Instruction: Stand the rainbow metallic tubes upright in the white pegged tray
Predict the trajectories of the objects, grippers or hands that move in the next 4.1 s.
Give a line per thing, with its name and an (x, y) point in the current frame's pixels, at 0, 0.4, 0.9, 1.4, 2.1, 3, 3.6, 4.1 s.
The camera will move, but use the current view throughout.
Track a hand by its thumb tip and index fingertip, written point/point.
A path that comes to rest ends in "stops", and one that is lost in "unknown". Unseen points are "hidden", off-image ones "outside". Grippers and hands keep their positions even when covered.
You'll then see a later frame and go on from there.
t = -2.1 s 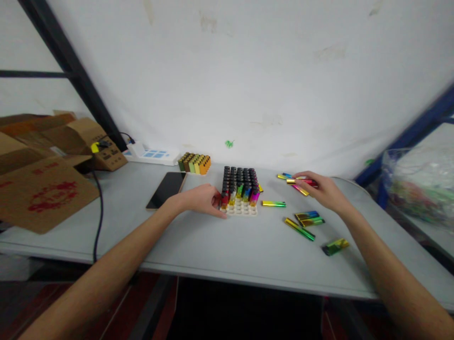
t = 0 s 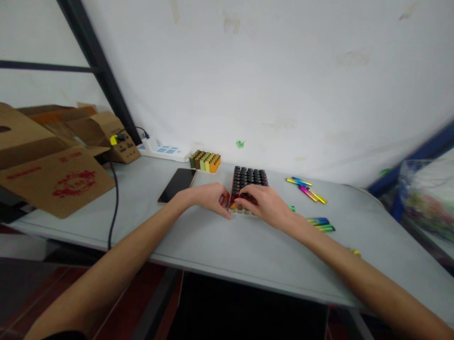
blue and gold metallic tube: (302, 181) (302, 181) (302, 181) (295, 189) (287, 197) (301, 183) (295, 193) (284, 195)
blue and gold metallic tube: (294, 182) (294, 182) (294, 182) (290, 185) (283, 201) stops
right hand: (236, 202)/(237, 198) (231, 205)/(236, 203) (241, 194)/(252, 201) (292, 193)/(285, 184) (284, 203)/(283, 196) (302, 171)/(289, 182) (290, 186)/(296, 198) (284, 183)/(279, 185)

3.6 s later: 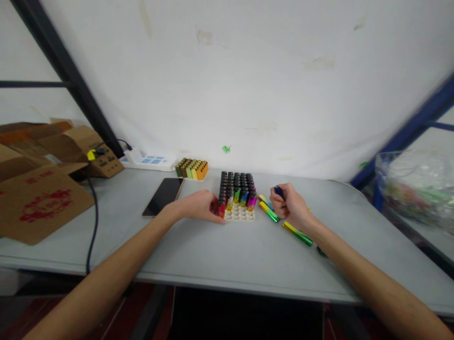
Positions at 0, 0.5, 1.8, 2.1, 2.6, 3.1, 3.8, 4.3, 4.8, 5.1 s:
blue and gold metallic tube: (280, 194) (269, 197) (244, 198) (244, 203) (244, 203) (244, 203) (244, 203) (244, 203) (244, 203) hidden
blue and gold metallic tube: (267, 202) (267, 202) (267, 202) (267, 202) (271, 190) (272, 189) (273, 194) (275, 197) (272, 187) (247, 198)
right hand: (275, 188)/(282, 199) (267, 185)/(264, 188) (244, 201)/(243, 186) (266, 194)/(266, 195) (269, 190)/(266, 191) (269, 187)/(272, 191) (265, 188)/(274, 206) (270, 190)/(275, 202) (273, 178)/(262, 180) (246, 188)/(247, 187)

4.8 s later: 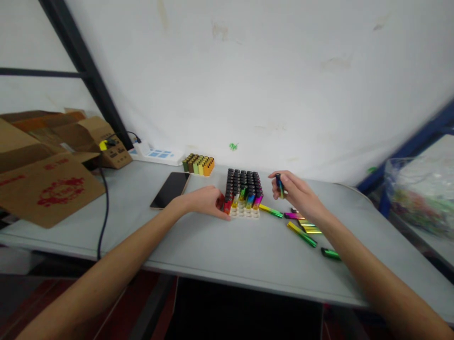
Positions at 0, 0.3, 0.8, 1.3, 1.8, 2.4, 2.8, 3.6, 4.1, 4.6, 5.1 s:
blue and gold metallic tube: (280, 186) (255, 195) (249, 201) stops
green and gold metallic tube: (331, 254) (331, 254) (331, 254) (331, 254) (331, 254) (331, 254) (305, 222) (297, 196) (286, 197) (269, 196) (252, 195)
green and gold metallic tube: (302, 234) (302, 234) (302, 234) (302, 234) (302, 234) (302, 234) (287, 219) (272, 212) stops
magenta and gold metallic tube: (292, 215) (292, 215) (292, 215) (292, 215) (292, 215) (292, 215) (292, 211) (284, 203) hidden hidden hidden
gold metallic tube: (308, 211) (308, 211) (308, 211) (308, 211) (308, 211) (308, 211) (298, 203) (303, 201) stops
right hand: (281, 177)/(270, 179) (254, 186)/(254, 185) (250, 198)/(250, 193) (253, 202)/(251, 197) (269, 191)/(267, 185) (333, 266)/(328, 230) (297, 234)/(293, 206) (294, 200)/(286, 195) (273, 192)/(282, 207) unknown

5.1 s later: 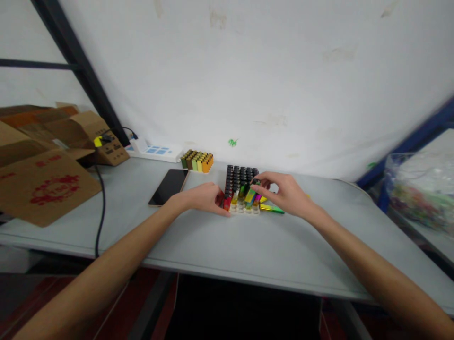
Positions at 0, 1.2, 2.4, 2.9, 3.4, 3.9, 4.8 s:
green and gold metallic tube: (253, 192) (244, 194) (242, 194) (242, 194) (242, 194) (242, 194) hidden
green and gold metallic tube: (263, 199) hidden (273, 189) (280, 188) (283, 192) (282, 193) (241, 200)
right hand: (253, 189)/(253, 185) (239, 190)/(242, 190) (276, 193)/(274, 191) (281, 184)/(278, 184) (282, 181)/(283, 200) (280, 182)/(277, 199) (242, 195)/(244, 191)

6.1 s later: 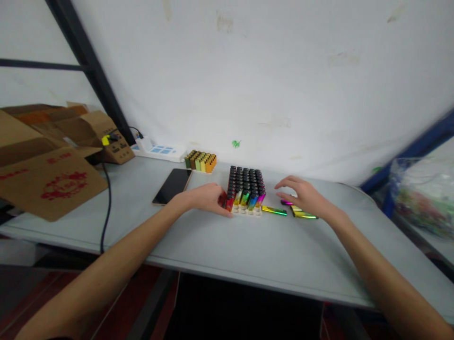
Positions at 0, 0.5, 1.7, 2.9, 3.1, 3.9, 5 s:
green and gold metallic tube: (275, 211) (275, 211) (275, 211) (275, 211) (275, 211) (276, 207) (286, 189)
magenta and gold metallic tube: (289, 203) (290, 189) (291, 194) (264, 201) stops
right hand: (278, 194)/(275, 191) (286, 194)/(287, 191) (281, 193)/(291, 204) (266, 204)/(261, 198) (264, 206)/(258, 201) (275, 211)/(276, 207) (283, 183)/(281, 187)

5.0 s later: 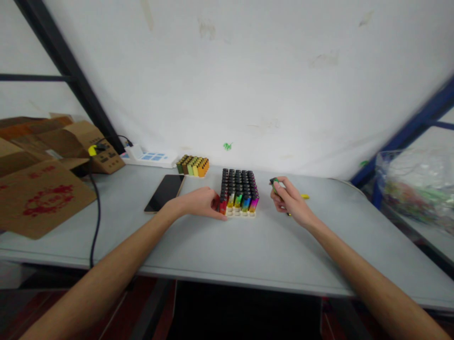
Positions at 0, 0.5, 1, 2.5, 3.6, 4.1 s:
green and gold metallic tube: (276, 189) (283, 194) (276, 188) (238, 199) (238, 203) (238, 203)
gold metallic tube: (304, 196) (304, 196) (304, 196) (304, 196) (293, 191) (286, 183)
right hand: (274, 184)/(273, 187) (270, 192)/(283, 203) (270, 190)/(266, 189) (238, 207)/(237, 199) (292, 197)/(292, 194) (281, 184)/(279, 187)

